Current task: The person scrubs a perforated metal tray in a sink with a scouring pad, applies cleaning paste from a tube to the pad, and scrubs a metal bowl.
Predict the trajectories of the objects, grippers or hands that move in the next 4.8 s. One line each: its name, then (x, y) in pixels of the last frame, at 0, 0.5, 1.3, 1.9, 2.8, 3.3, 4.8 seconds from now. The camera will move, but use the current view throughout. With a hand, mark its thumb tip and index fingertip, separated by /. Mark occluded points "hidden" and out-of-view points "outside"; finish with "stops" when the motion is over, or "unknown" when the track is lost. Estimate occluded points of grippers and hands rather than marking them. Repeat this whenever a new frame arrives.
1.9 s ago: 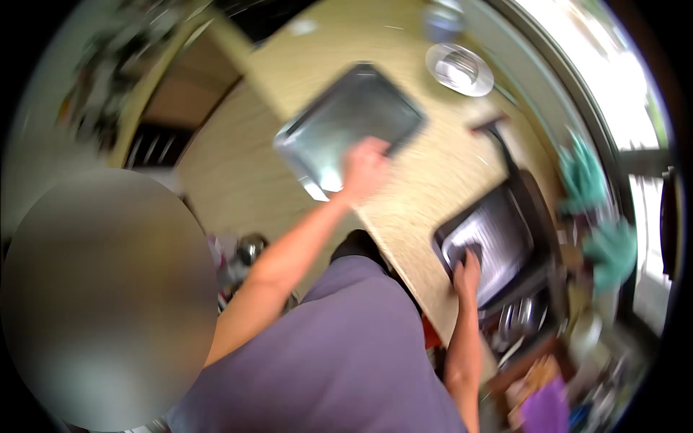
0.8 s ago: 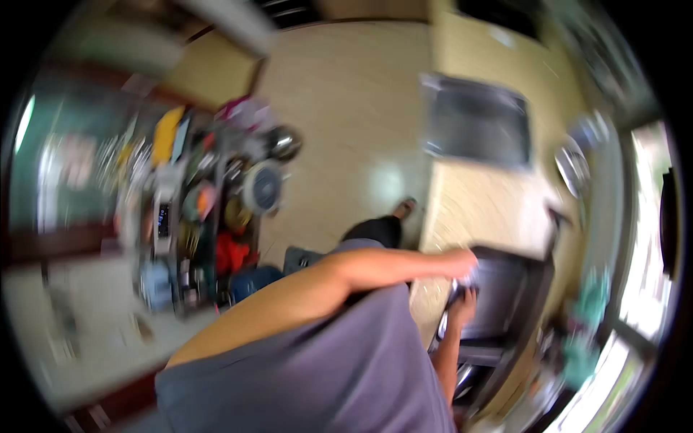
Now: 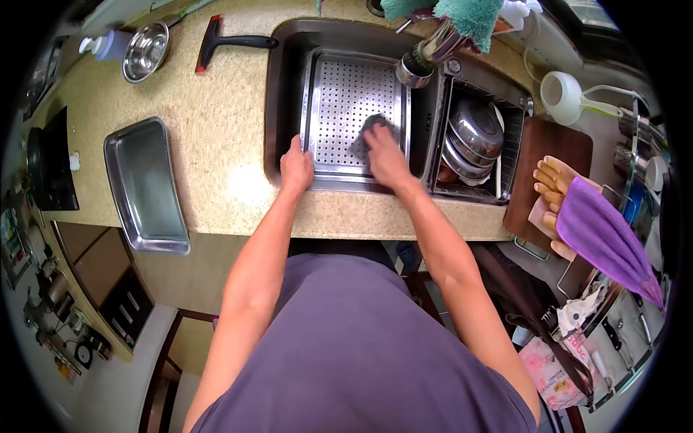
dark gray scouring pad: (374, 135) (355, 126) (366, 159) (383, 173) (351, 93) (336, 108) (351, 131)
right hand: (373, 151)/(368, 132) (352, 146)/(344, 128) (352, 176)/(365, 156) (378, 177)/(379, 173) (345, 110)/(344, 90) (336, 128)/(330, 108) (347, 150)/(346, 130)

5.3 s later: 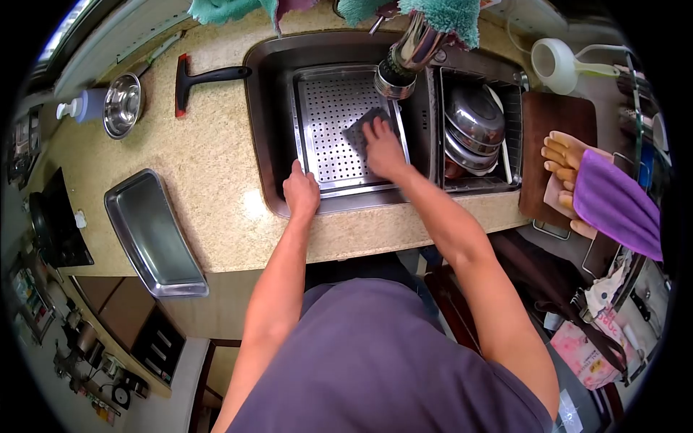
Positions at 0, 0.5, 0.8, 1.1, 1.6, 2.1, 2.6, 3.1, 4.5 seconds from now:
dark gray scouring pad: (367, 131) (352, 150) (366, 162) (360, 173) (353, 178) (318, 180) (325, 157) (327, 168) (377, 98)
left hand: (307, 174)/(295, 161) (309, 174)/(298, 162) (309, 174)/(298, 161) (310, 173)/(298, 161) (303, 167)/(309, 165) (303, 167)/(311, 162) (305, 167)/(310, 165) (302, 167)/(306, 165) (313, 167)/(306, 172)
right hand: (371, 148)/(365, 125) (352, 168)/(345, 151) (361, 183)/(362, 164) (356, 190)/(364, 173) (358, 189)/(362, 194) (326, 188)/(323, 183) (322, 175)/(318, 166) (332, 189)/(321, 183) (368, 106)/(374, 95)

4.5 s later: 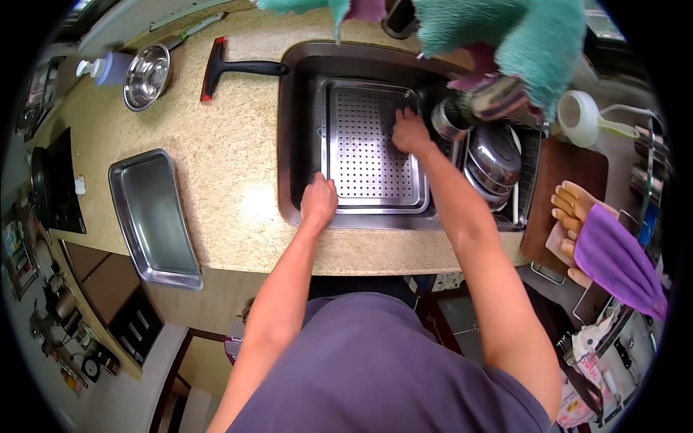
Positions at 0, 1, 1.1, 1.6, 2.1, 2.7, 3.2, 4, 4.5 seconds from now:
perforated metal tray: (374, 146) (377, 149) (380, 151) (378, 153) (370, 151) (388, 161) (360, 152) (373, 155) (364, 156)
dark gray scouring pad: (403, 121) (391, 164) (405, 166) (394, 147) (379, 124) (350, 158) (405, 194) (361, 175) (400, 184)
left hand: (331, 180)/(322, 183) (330, 176)/(323, 185) (330, 173)/(324, 186) (327, 198)/(329, 199) (326, 194)/(324, 198) (331, 180)/(321, 203) (313, 178)/(313, 204) (310, 186)/(311, 213) (315, 190)/(315, 215)
right hand: (394, 128)/(400, 117) (399, 178)/(389, 166) (420, 166)/(412, 157) (422, 57)/(415, 52) (379, 101)/(371, 91) (331, 140)/(334, 140) (401, 194)/(401, 189) (359, 175)/(353, 168) (402, 177)/(398, 173)

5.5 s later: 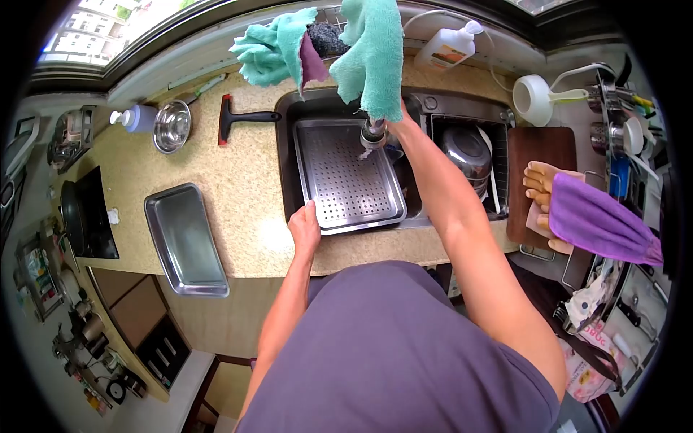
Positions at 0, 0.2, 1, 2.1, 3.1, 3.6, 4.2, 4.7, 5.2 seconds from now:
dark gray scouring pad: hidden hidden (366, 171) (348, 189) (359, 191) stops
white cleaning paste tube: hidden hidden hidden hidden hidden hidden hidden (636, 279) (626, 337)
left hand: (309, 200)/(310, 219) (311, 201)/(312, 220) (317, 206)/(316, 215) (334, 200)/(332, 197) (329, 205)/(325, 194) (346, 197)/(338, 189) (381, 222)/(373, 213) (376, 231)/(370, 223) (473, 263)/(480, 243)
right hand: (366, 92)/(368, 90) (372, 108)/(366, 99) (361, 171)/(357, 161) (352, 183)/(349, 177) (373, 194)/(371, 185) (376, 187)/(377, 179) (619, 282)/(619, 275) (631, 280)/(636, 277) (631, 341)/(644, 333)

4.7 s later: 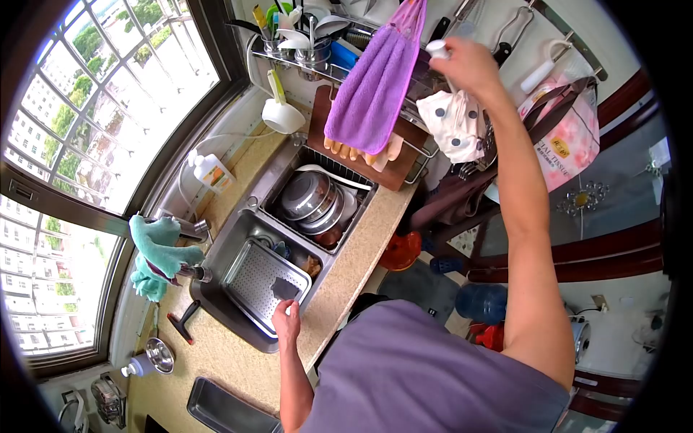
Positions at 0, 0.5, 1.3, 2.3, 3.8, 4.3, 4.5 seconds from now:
white cleaning paste tube: (440, 52) (420, 95) (270, 333) (269, 348) (257, 341) (258, 331) (263, 324)
left hand: (295, 305)/(292, 303) (313, 262)/(304, 248) (270, 325)/(269, 311) (258, 334)/(263, 334) (248, 328)/(251, 329) (255, 322)/(256, 323) (263, 316)/(263, 322)
right hand: (436, 61)/(442, 51) (424, 83)/(426, 49) (246, 299)/(258, 305) (275, 292)/(271, 293) (284, 295)/(278, 290) (283, 289)/(281, 286) (281, 287)/(280, 283)

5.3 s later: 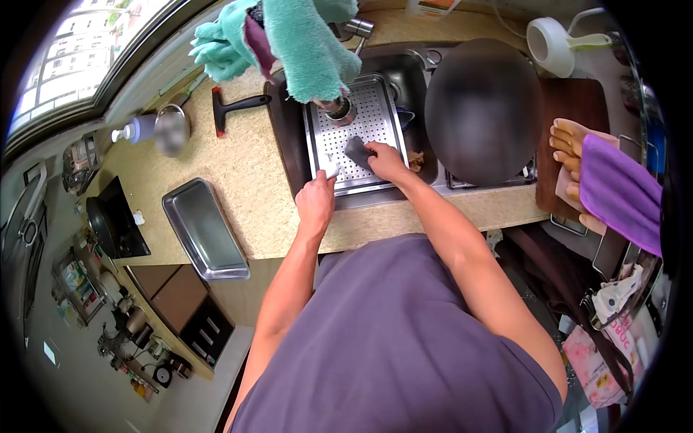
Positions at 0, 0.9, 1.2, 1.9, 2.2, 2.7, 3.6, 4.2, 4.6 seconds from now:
dark gray scouring pad: (360, 153) (343, 163) (342, 161) (342, 162) (341, 162) (341, 163) (318, 154) (344, 168) (342, 189)
white cleaning paste tube: (326, 181) (320, 187) (320, 187) (319, 187) (320, 186) (321, 186) (284, 215) (303, 216) (352, 213)
left hand: (334, 179)/(323, 182) (324, 183)/(321, 185) (322, 185)/(321, 187) (323, 184)/(318, 188) (325, 185)/(320, 189) (327, 185)/(320, 183) (275, 195)/(277, 193) (307, 198)/(305, 190) (370, 218)/(361, 204)
right hand: (371, 156)/(364, 145) (350, 170)/(338, 158) (350, 168)/(337, 156) (348, 167)/(336, 157) (347, 167)/(335, 157) (346, 167)/(336, 158) (326, 151)/(319, 147) (356, 156)/(359, 156) (342, 180)/(342, 172)

